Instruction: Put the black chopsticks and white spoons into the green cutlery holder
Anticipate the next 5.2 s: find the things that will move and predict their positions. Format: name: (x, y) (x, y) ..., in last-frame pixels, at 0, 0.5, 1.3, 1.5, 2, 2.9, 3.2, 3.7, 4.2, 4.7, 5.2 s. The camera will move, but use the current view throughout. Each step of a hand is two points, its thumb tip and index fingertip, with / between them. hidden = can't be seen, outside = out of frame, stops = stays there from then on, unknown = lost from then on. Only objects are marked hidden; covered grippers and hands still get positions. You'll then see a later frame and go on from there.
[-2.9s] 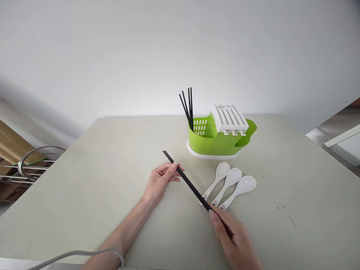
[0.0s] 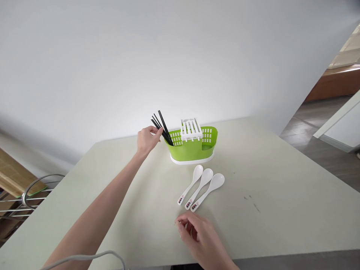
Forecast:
white soup spoon: (210, 189) (210, 189) (210, 189) (210, 189) (211, 194) (170, 129) (164, 141) stops
white soup spoon: (201, 185) (201, 185) (201, 185) (201, 185) (201, 185) (201, 185) (201, 185) (201, 185) (201, 185) (201, 188) (195, 195)
left hand: (164, 128)/(160, 135) (152, 138)/(152, 146) (152, 161)/(154, 169) (152, 162)/(155, 170) (153, 163)/(155, 171) stops
right hand: (179, 224)/(175, 230) (177, 223)/(176, 232) (210, 202)/(211, 202) (228, 186)/(233, 182) (220, 181)/(224, 187) (178, 116)/(181, 117) (165, 132)/(170, 136) (162, 142)/(162, 141) (203, 169)/(203, 170) (207, 177)/(211, 179) (198, 175)/(208, 182)

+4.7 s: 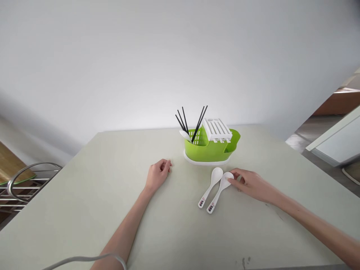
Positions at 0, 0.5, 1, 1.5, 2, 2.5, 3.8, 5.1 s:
white soup spoon: (222, 188) (222, 196) (208, 117) (193, 138) (191, 142) stops
white soup spoon: (212, 185) (212, 185) (212, 185) (212, 185) (212, 185) (213, 185) (204, 132) (204, 145)
right hand: (228, 178)/(230, 181) (225, 174)/(231, 183) (224, 104)/(225, 109) (200, 132)/(203, 137) (196, 146)/(195, 143) (219, 176)/(222, 172) (210, 130)/(206, 137) (216, 179)/(209, 176)

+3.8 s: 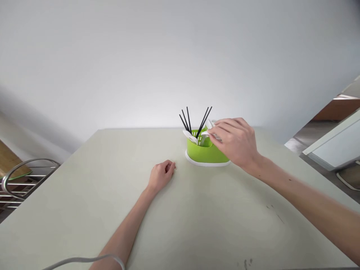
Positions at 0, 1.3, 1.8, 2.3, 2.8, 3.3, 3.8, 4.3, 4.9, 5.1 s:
green cutlery holder: (210, 148) (210, 148) (214, 144) (215, 144) (219, 146) (225, 146) stops
white soup spoon: (209, 133) (208, 145) stops
left hand: (174, 164)/(174, 172) (175, 165)/(174, 172) (175, 164)/(175, 171) (173, 164)/(172, 172) (152, 170)/(153, 177) (143, 173)/(144, 180) (144, 174)/(144, 181) (145, 175)/(145, 182) (146, 175)/(146, 178) (146, 175)/(146, 178)
right hand: (215, 131)/(211, 138) (219, 180)/(212, 177) (226, 167)/(230, 149) (225, 164)/(227, 148) (226, 165)/(233, 151) (227, 166)/(238, 150) (189, 182)/(194, 170) (171, 176)/(176, 165) stops

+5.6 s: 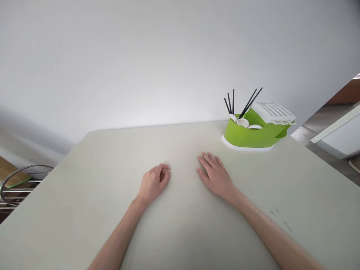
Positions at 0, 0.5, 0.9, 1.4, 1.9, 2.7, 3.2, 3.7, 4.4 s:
green cutlery holder: (256, 130) (256, 130) (256, 130) (256, 130) (256, 130) (256, 130) (255, 130) (254, 133) (245, 132)
left hand: (166, 172)/(169, 172) (165, 173)/(169, 174) (164, 172)/(169, 175) (163, 171)/(168, 175) (164, 171)/(168, 174) (163, 172)/(167, 175) (163, 174)/(168, 176) (165, 174)/(169, 176) (176, 173)/(181, 175)
right hand: (199, 169)/(198, 158) (198, 169)/(198, 158) (198, 169)/(198, 158) (197, 169)/(197, 158) (197, 168)/(197, 157) (259, 148)/(276, 137) (253, 150)/(276, 134) (254, 151)/(267, 139) (250, 150)/(256, 138)

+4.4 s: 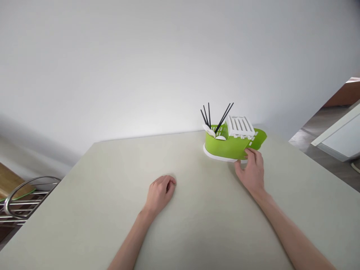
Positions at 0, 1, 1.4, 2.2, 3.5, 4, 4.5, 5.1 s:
bunch of black chopsticks: (214, 120) (214, 120) (214, 120) (226, 124) (149, 127) (139, 173) (128, 201) (118, 223)
green cutlery holder: (233, 143) (224, 148) (223, 149) stops
left hand: (170, 183)/(174, 186) (192, 173)/(196, 175) (188, 167)/(190, 168) (200, 95)/(192, 105) (106, 119)/(105, 117) (84, 129)/(96, 143) unknown
right hand: (238, 160)/(242, 149) (245, 161)/(240, 157) (248, 159)/(243, 158) (259, 148)/(259, 144) (254, 150)/(251, 149) (253, 153)/(250, 151) (253, 154)/(249, 152) (253, 155)/(248, 153)

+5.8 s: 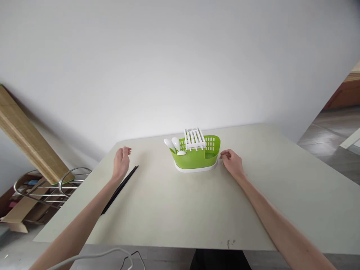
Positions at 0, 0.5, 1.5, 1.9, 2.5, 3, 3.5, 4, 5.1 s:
white soup spoon: (169, 145) (169, 145) (169, 145) (169, 145) (169, 145) (173, 138) (154, 147) (130, 190) (136, 187)
white soup spoon: (182, 153) (182, 153) (135, 185) (130, 190) (137, 192) stops
left hand: (126, 146)/(132, 150) (184, 159)/(183, 148) (144, 169)/(137, 171) (144, 175)/(138, 177) (165, 139)/(162, 140) (172, 131)/(171, 132) (154, 137)/(154, 131) (148, 174)/(147, 168) (181, 140)/(174, 139)

